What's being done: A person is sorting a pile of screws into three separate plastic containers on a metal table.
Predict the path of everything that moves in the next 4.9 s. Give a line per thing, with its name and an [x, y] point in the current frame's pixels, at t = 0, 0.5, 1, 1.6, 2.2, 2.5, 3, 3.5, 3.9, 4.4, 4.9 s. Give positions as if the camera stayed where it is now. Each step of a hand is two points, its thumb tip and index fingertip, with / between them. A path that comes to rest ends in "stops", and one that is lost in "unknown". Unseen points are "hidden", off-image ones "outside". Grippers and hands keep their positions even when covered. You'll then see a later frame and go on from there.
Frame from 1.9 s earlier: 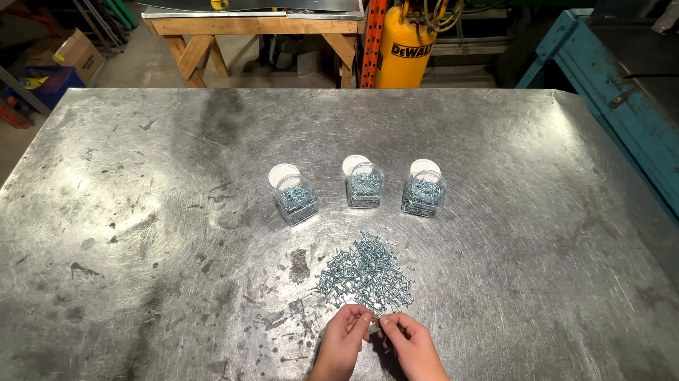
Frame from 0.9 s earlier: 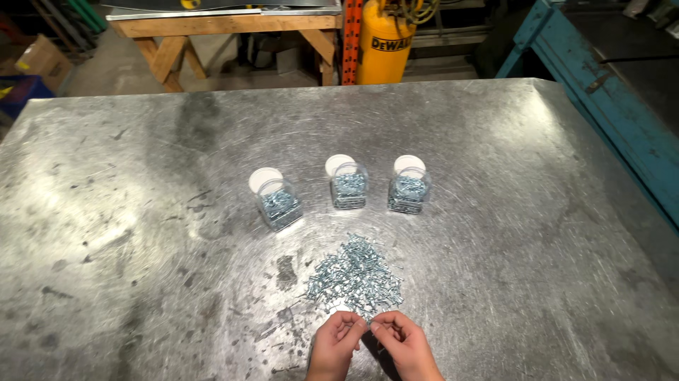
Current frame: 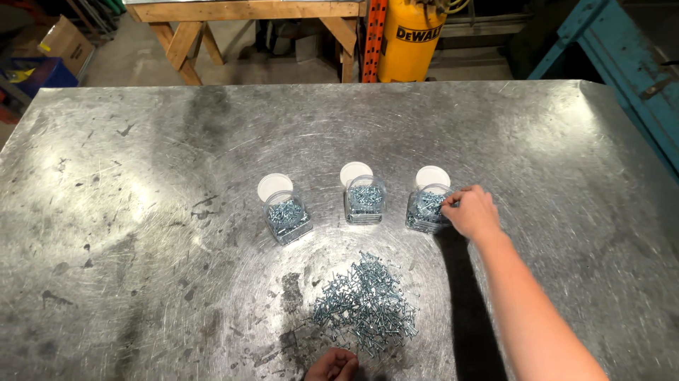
small silver screw: hidden hidden [394, 336] [388, 351] [373, 362] [374, 362] [375, 366] [418, 330] [451, 212] [439, 201] hidden
left hand: [356, 360]/[356, 360] [350, 354]/[351, 356] [350, 370]/[352, 373] [356, 373]/[360, 375] [369, 366]/[367, 368] [372, 370]/[368, 370] [371, 373]/[371, 372] [368, 367]/[370, 361] [357, 366]/[357, 364] [345, 366]/[347, 365] [357, 368]/[359, 372]
right hand: [445, 207]/[444, 206] [410, 331]/[412, 321] [393, 338]/[400, 342] [391, 354]/[389, 352] [380, 366]/[374, 365] [381, 365]/[374, 359] [379, 367]/[377, 372] [426, 330]/[418, 329] [456, 211]/[455, 214] [443, 206]/[440, 202] [404, 349]/[408, 341]

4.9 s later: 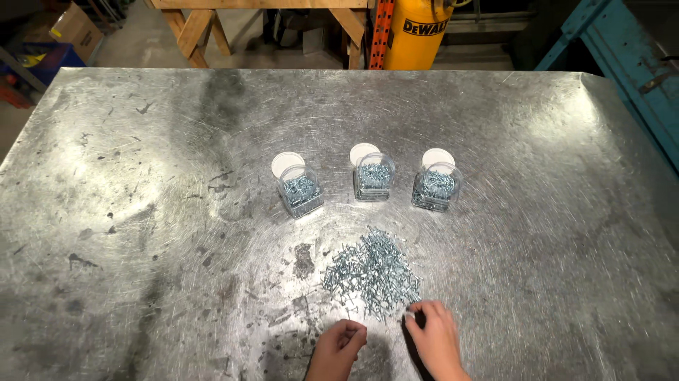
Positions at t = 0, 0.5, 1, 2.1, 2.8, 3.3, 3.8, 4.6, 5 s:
small silver screw: hidden [400, 300] [387, 336] [389, 335] [466, 203] [456, 176] hidden hidden hidden
small silver screw: hidden hidden hidden hidden hidden hidden hidden [400, 305] [392, 331]
left hand: [365, 331]/[366, 335] [357, 341]/[360, 342] [382, 335]/[384, 326] [384, 338]/[385, 337] [376, 339]/[373, 327] [364, 340]/[361, 331] [363, 339]/[366, 337] [363, 344]/[367, 342] [390, 340]/[389, 333]
right hand: [408, 318]/[412, 312] [400, 302]/[404, 305] [392, 340]/[392, 343] [394, 338]/[390, 339] [470, 202]/[469, 207] [458, 177]/[461, 175] [416, 318]/[420, 317] [402, 305]/[400, 307] [396, 334]/[394, 325]

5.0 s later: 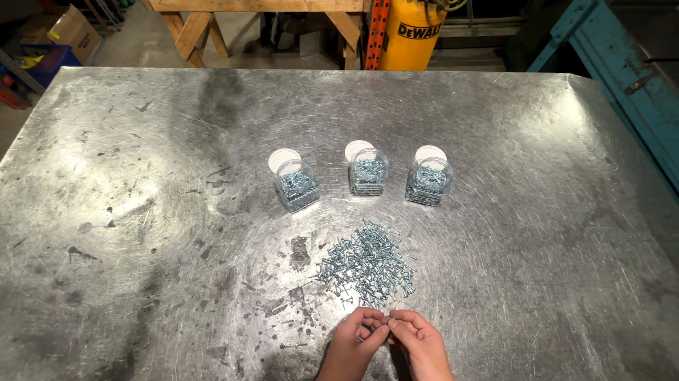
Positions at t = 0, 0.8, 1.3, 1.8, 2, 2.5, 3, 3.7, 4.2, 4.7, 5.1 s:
small silver screw: [387, 320] [383, 319] [385, 323] [388, 325] [442, 257] [440, 184] hidden hidden hidden hidden hidden
left hand: [385, 328]/[385, 321] [379, 324]/[381, 319] [381, 330]/[384, 326] [381, 328]/[381, 316] [372, 327]/[370, 316] [363, 330]/[360, 321] [338, 318]/[338, 315] [341, 304]/[343, 303] [369, 326]/[372, 321] stops
right hand: [392, 324]/[389, 316] [392, 324]/[389, 318] [394, 325]/[391, 327] [392, 330]/[392, 330] [445, 257]/[439, 258] [440, 181]/[439, 185] [411, 295]/[407, 291] [395, 352]/[389, 346] [378, 325]/[371, 312] [383, 324]/[378, 324] [383, 323]/[380, 332]

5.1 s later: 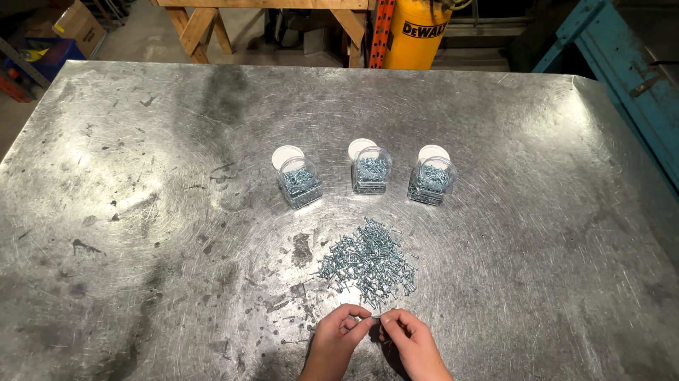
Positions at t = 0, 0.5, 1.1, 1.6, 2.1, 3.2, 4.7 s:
small silver screw: [375, 317] [374, 316] [327, 269] [290, 176] hidden hidden hidden
small silver screw: hidden hidden hidden hidden hidden [375, 326] [292, 170]
left hand: [371, 321]/[370, 320] [370, 319]/[369, 323] [328, 270]/[328, 277] [279, 180]/[282, 185] [331, 306]/[329, 307] [374, 329]/[374, 339] [290, 169]/[288, 178]
right hand: [383, 319]/[380, 328] [381, 323]/[374, 314] [378, 320]/[372, 313] [380, 338]/[373, 331] [382, 336]/[375, 328] [379, 332]/[374, 325] [372, 339]/[369, 326]

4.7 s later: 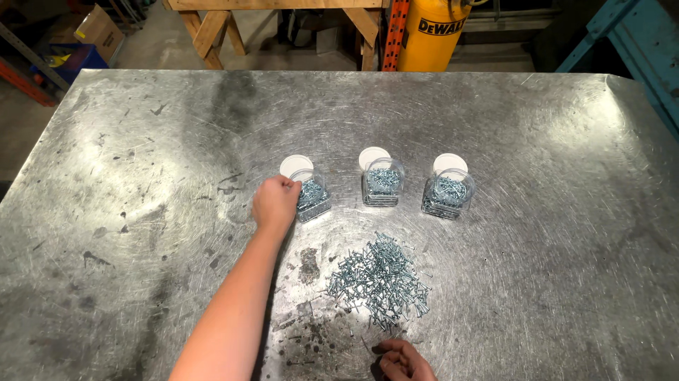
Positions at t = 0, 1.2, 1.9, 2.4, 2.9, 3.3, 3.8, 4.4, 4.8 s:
small silver screw: hidden hidden [384, 333] [388, 342] [389, 340] [389, 338] [387, 337] [298, 194] [301, 186]
left hand: [297, 184]/[295, 192] [316, 328]/[339, 305] [380, 339]/[382, 341] [381, 335]/[383, 338] [385, 341]/[385, 339] [385, 343]/[386, 340] [383, 339]/[381, 332] [294, 194]/[296, 200] [299, 190]/[295, 184]
right hand: [381, 362]/[378, 347] [391, 364]/[386, 352] [388, 339]/[382, 329] [392, 348]/[390, 338] [392, 349]/[388, 340] [397, 344]/[391, 337] [394, 341]/[389, 344] [392, 355]/[387, 339] [396, 358]/[391, 344]

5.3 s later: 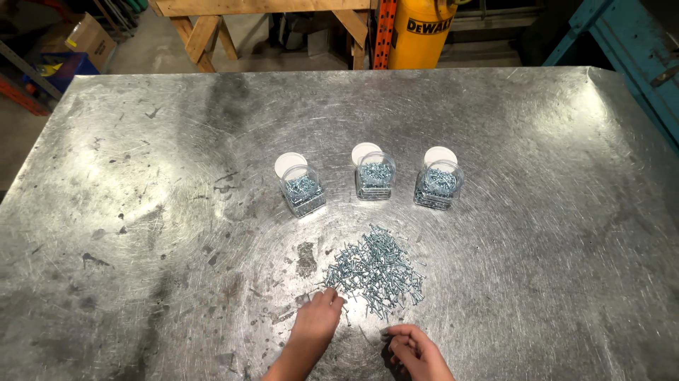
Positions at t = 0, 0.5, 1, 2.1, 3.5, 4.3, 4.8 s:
small silver screw: hidden hidden hidden [385, 316] [382, 173] hidden hidden
left hand: [320, 319]/[336, 304] [315, 329]/[337, 309] [315, 326]/[338, 308] [384, 321]/[384, 301] unknown
right hand: [394, 344]/[388, 332] [397, 347]/[389, 339] [399, 350]/[390, 340] [391, 327]/[384, 316] [382, 172]/[385, 175] [392, 349]/[382, 341] [381, 338]/[373, 327]

